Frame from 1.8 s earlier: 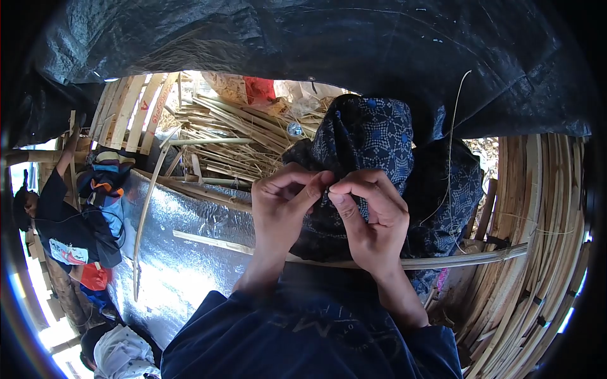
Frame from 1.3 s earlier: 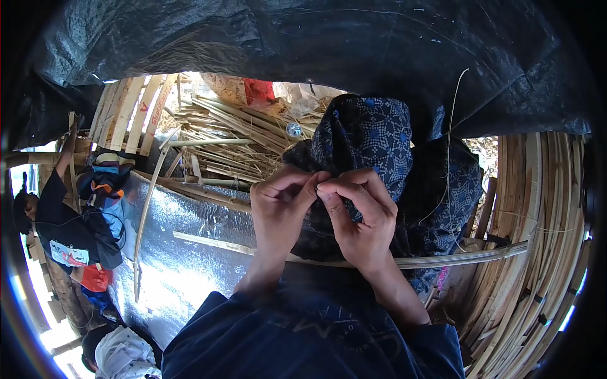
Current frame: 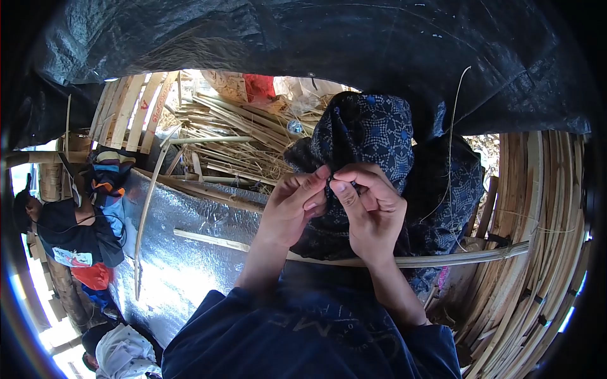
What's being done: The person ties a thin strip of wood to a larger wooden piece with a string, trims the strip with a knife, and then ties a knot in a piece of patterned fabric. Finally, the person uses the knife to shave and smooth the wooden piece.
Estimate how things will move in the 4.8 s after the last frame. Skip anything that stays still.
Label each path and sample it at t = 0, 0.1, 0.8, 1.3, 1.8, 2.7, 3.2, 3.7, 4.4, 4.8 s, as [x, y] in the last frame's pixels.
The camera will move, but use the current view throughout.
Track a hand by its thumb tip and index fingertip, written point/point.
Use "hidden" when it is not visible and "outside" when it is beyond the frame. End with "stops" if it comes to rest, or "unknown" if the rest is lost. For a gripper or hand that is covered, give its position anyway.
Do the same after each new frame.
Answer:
left hand: [317, 170]/[318, 193] [319, 174]/[322, 188] [320, 168]/[320, 204] [325, 179]/[325, 173] [313, 182]/[314, 176] [318, 177]/[315, 171] [285, 150]/[296, 185] [312, 165]/[320, 192] [319, 176]/[306, 191] [312, 171]/[301, 193]
right hand: [334, 185]/[337, 173] [333, 185]/[335, 176] [356, 182]/[354, 173] [334, 191]/[336, 182] [334, 180]/[337, 173] [342, 172]/[343, 167] [363, 163]/[362, 157] [326, 182]/[329, 171] [324, 184]/[326, 175] [349, 186]/[327, 158]

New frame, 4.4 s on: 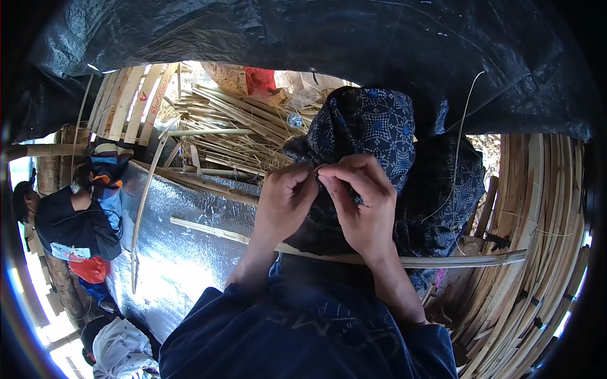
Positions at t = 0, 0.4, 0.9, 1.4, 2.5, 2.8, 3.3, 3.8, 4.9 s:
left hand: [319, 170]/[306, 185] [313, 165]/[301, 187] [314, 163]/[299, 182] [297, 150]/[284, 190] [323, 158]/[318, 188] [319, 162]/[313, 186] [319, 176]/[321, 177] [287, 144]/[300, 116] [319, 124]/[308, 88]
right hand: [325, 178]/[327, 169] [351, 181]/[329, 151] [336, 198]/[322, 160] [333, 187]/[336, 173] [324, 182]/[329, 173] [331, 184]/[332, 178] [322, 188]/[330, 184] [368, 158]/[371, 141] [414, 180]/[412, 139]

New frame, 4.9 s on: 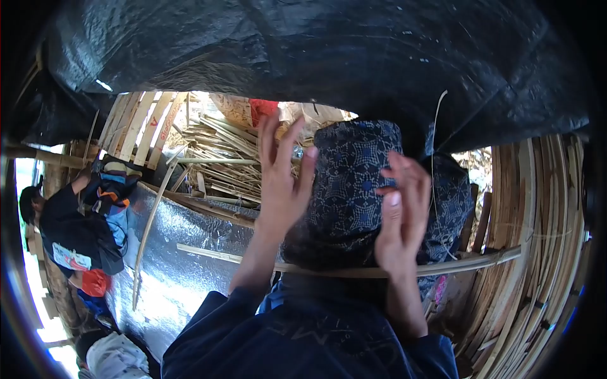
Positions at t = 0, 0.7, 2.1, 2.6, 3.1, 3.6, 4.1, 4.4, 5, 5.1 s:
long flat bamboo strip: [349, 273] [349, 273] [376, 232] [384, 239] [387, 248] [395, 247] [404, 244] [404, 243] [406, 249] [407, 248]
knife with pink handle: [440, 287] [440, 287] [440, 287] [450, 273] [476, 278] [461, 273] [445, 262] [462, 253] [450, 261] [470, 260]
left hand: [314, 149]/[305, 120] [381, 218]/[383, 220] [426, 253]/[418, 256] [425, 253]/[418, 255] [425, 256]/[418, 262] [424, 257]/[416, 258] [414, 257]/[409, 256] [423, 259]/[415, 258] [419, 266]/[419, 261] [420, 266]/[416, 262]
right hand: [391, 189]/[389, 157] [499, 307]/[500, 300] [456, 305]/[458, 304] [443, 277]/[453, 275] [468, 282]/[466, 279] [459, 274]/[461, 266] [443, 275]/[444, 274] [456, 266]/[456, 273] [444, 272]/[444, 276] [464, 271]/[462, 274]

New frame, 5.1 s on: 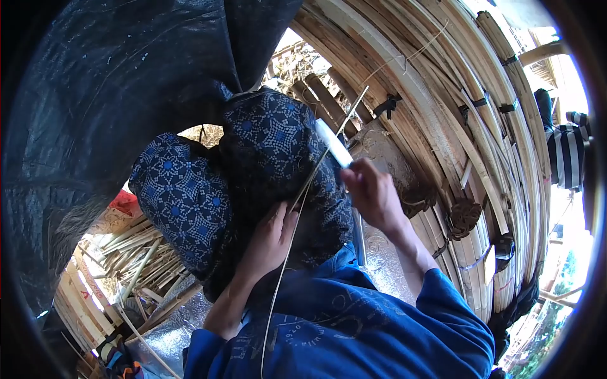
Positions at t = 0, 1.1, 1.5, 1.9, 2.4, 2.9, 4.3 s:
long flat bamboo strip: [311, 178] [305, 181] [307, 180] [305, 180] [291, 194] [299, 195] [312, 184]
knife with pink handle: [342, 156] [315, 181] [344, 150] [355, 146] [349, 165] [321, 222] [333, 174]
left hand: [296, 214]/[293, 211] [294, 213]/[290, 212] [294, 214]/[292, 212] [293, 213]/[294, 208] [284, 209]/[299, 205] [276, 229]/[278, 222] [287, 231]/[283, 233]
right hand: [347, 172]/[353, 172] [321, 194]/[334, 194] [344, 162]/[354, 170] [358, 152]/[357, 161] [356, 175]/[348, 179] [336, 227]/[330, 216] [346, 174]/[353, 177]

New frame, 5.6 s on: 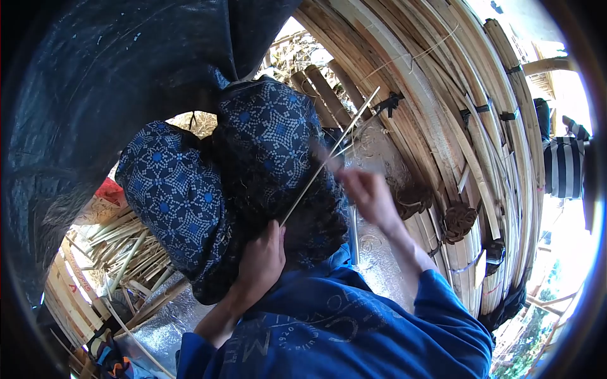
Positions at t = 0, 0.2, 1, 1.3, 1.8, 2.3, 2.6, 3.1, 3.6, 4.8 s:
knife with pink handle: [333, 165] [321, 178] [365, 109] [362, 113] [349, 125] [356, 115] [339, 129] [335, 133] [334, 137] [359, 121]
right hand: [346, 169]/[342, 188] [331, 184]/[336, 201] [375, 113]/[381, 132] [371, 117]/[377, 136] [361, 129]/[367, 149] [362, 117]/[363, 132] [349, 133]/[355, 151] [349, 135]/[351, 150] [343, 144]/[346, 161] [367, 128]/[364, 144]

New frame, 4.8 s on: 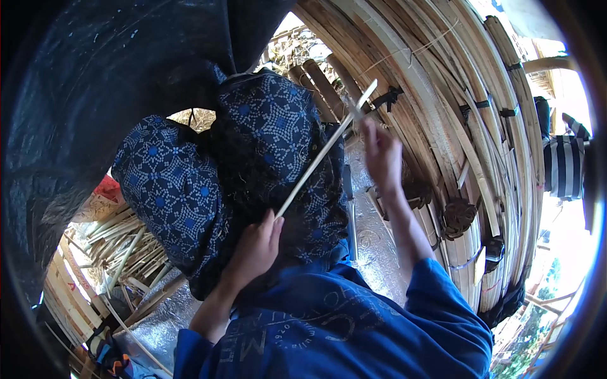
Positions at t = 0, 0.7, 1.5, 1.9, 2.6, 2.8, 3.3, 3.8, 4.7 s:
long flat bamboo strip: [309, 171] [312, 171] [311, 168] [310, 170] [314, 168] [312, 169] [311, 168] [308, 167] [310, 153]
knife with pink handle: [358, 115] [355, 110] [330, 155] [345, 140] [360, 126] [360, 128] [358, 132] [349, 126] [336, 140]
left hand: [281, 220]/[274, 225] [274, 208]/[267, 242] [272, 210]/[273, 238] [274, 212]/[275, 235] [280, 213]/[279, 233] [278, 215]/[277, 235] [274, 215]/[274, 237] [275, 212]/[276, 234] [298, 196]/[278, 201]
right hand: [366, 122]/[363, 137] [368, 111]/[363, 124] [340, 170]/[338, 150] [348, 157]/[354, 162] [359, 135]/[366, 138] [361, 135]/[366, 139] [356, 142]/[368, 145] [348, 136]/[355, 154] [337, 148]/[355, 163]

